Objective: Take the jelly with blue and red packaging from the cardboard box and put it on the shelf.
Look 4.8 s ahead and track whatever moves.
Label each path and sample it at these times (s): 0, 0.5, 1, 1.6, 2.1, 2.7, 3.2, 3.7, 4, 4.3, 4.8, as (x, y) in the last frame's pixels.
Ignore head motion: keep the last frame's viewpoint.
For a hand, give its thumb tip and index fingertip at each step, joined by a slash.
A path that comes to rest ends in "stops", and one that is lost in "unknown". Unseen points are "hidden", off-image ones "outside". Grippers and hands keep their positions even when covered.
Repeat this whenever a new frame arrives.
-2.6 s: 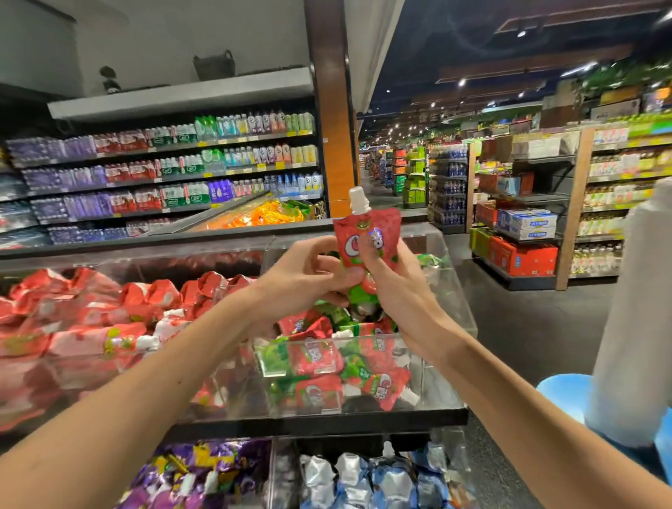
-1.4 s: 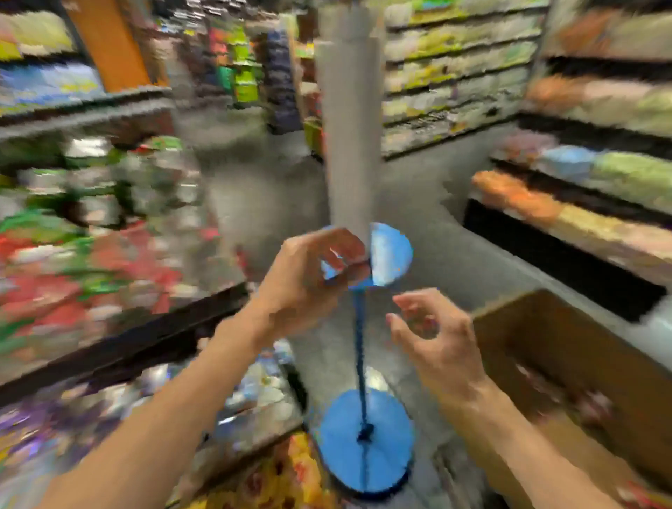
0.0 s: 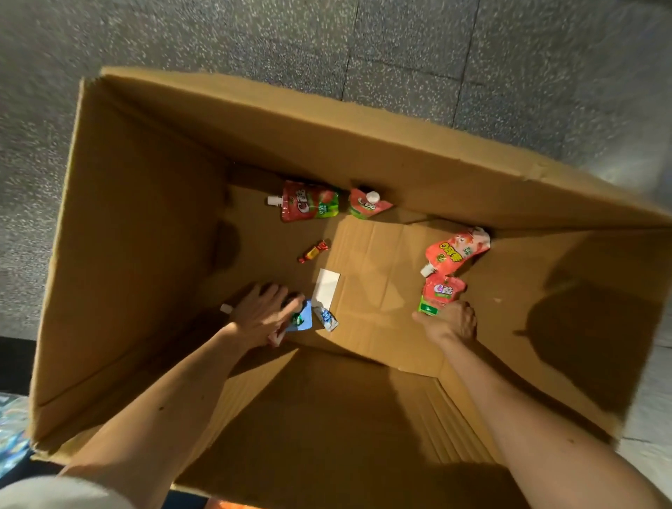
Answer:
blue jelly pouch: (298, 316) (299, 295) (291, 273) (260, 323) hidden hidden hidden outside outside hidden hidden
pink and white jelly pouch: (275, 331) (297, 316) (307, 314) (309, 363) hidden hidden hidden hidden hidden hidden hidden
pink and white jelly pouch: (457, 251) (449, 233) (448, 240) (376, 346) hidden hidden hidden hidden hidden hidden hidden
red and green jelly pouch: (440, 293) (429, 269) (422, 272) (378, 326) hidden hidden hidden hidden hidden hidden hidden
left hand: (271, 349)/(289, 300) (305, 317)/(293, 277) (313, 302)/(309, 290) (302, 369)/(290, 334) unknown
right hand: (413, 315)/(453, 308) (457, 282)/(446, 265) (439, 286)/(431, 256) (374, 378)/(367, 327) unknown

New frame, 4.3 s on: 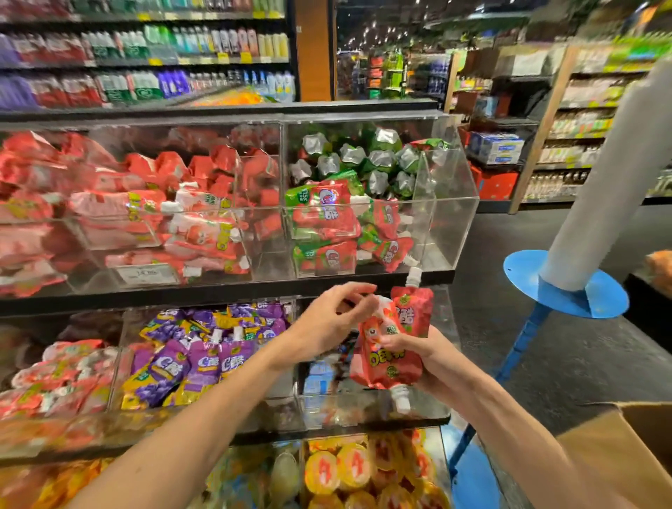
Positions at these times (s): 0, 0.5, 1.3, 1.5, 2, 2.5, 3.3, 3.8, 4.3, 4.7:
pink and white jelly pouch: (385, 344) (314, 266) (162, 186) (177, 199) stops
pink and white jelly pouch: (363, 365) (322, 305) (227, 249) (211, 240) (184, 212) (133, 148) (150, 159) hidden hidden hidden
red and green jelly pouch: (412, 313) (375, 264) (276, 218) (263, 208) (239, 182) (199, 153) (200, 157) (215, 175) (313, 194) (368, 127)
left hand: (382, 296)/(381, 293) (335, 252)/(315, 241) (157, 167)/(152, 171) (173, 178)/(161, 184) (163, 177)/(164, 161) (112, 174)/(107, 147) (146, 158)/(148, 149) (169, 126)/(178, 141) (305, 230)/(287, 152) (362, 164)/(354, 118)
right hand: (377, 346)/(367, 318) (331, 270)/(318, 256) (219, 241)/(231, 231) (204, 226)/(212, 219) (183, 209)/(194, 208) (154, 168)/(164, 171) (159, 169)/(171, 172) (185, 177)/(189, 179) (296, 178)/(307, 187) (382, 117)/(398, 110)

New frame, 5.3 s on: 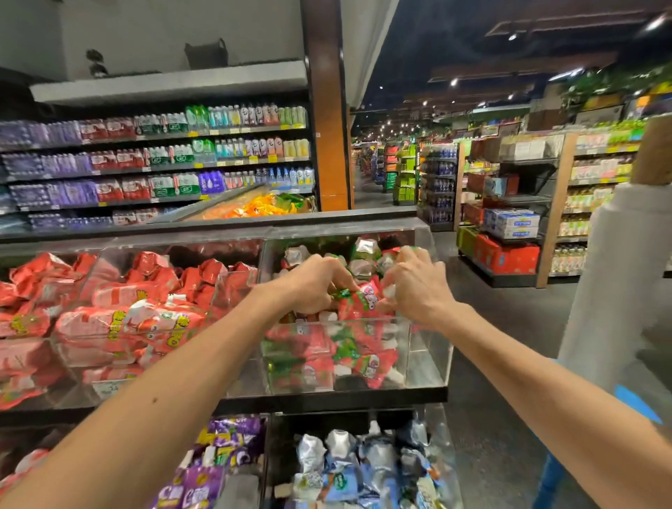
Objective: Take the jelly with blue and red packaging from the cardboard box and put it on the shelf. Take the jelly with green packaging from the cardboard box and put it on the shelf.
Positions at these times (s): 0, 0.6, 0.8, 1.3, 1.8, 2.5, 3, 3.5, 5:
dark red and green jelly pouch: hidden hidden hidden outside outside outside outside (490, 431) (316, 258)
red and green jelly pouch: hidden hidden hidden outside outside outside outside (549, 428) (362, 306)
left hand: (332, 301)/(358, 287) (398, 290)/(407, 288) (557, 347)/(566, 338) outside outside outside outside (477, 415)/(465, 407) (292, 268)/(305, 248)
right hand: (375, 302)/(383, 284) (444, 314)/(440, 310) (584, 404)/(586, 392) outside outside outside outside (488, 457)/(485, 409) (382, 315)/(361, 303)

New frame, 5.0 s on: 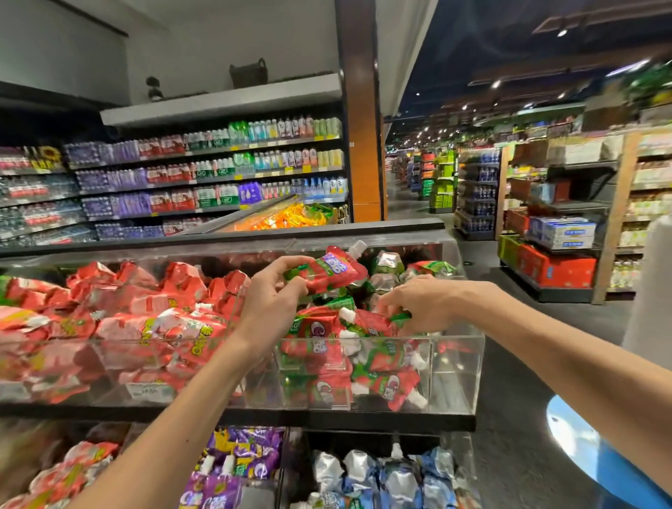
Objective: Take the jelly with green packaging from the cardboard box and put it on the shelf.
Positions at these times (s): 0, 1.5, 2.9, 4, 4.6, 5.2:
dark red and green jelly pouch: (328, 273) (300, 321) hidden hidden hidden hidden
red and green jelly pouch: (378, 322) (369, 342) hidden hidden hidden hidden
left hand: (305, 281)/(319, 262) (534, 471)/(563, 449) unknown
right hand: (400, 333)/(380, 318) (570, 496)/(566, 478) unknown

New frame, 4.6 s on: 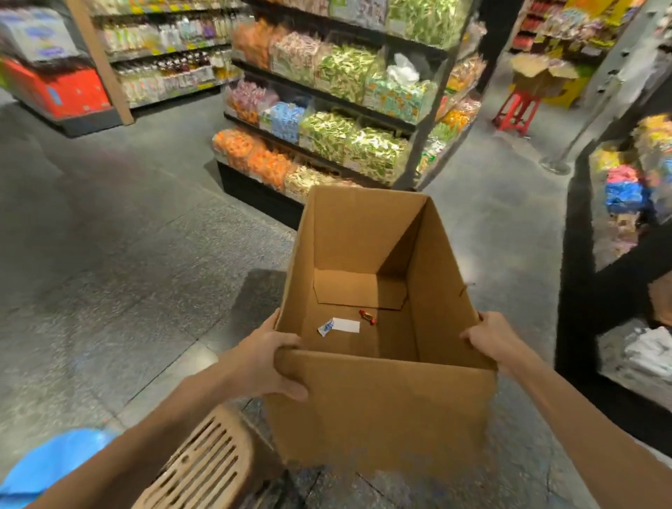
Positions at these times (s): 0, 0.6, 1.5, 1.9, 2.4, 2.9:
large open cardboard box: (378, 331) (231, 225) (19, 171) outside outside (10, 260)
left hand: (313, 395)/(313, 364) (199, 247)/(185, 254) (13, 199)/(3, 207) outside (2, 249)/outside (39, 273)/(31, 280)
right hand: (461, 335)/(456, 326) (270, 229)/(273, 220) (58, 162)/(63, 162) (33, 176)/(45, 177) (37, 210)/(46, 211) (69, 237)/(70, 237)

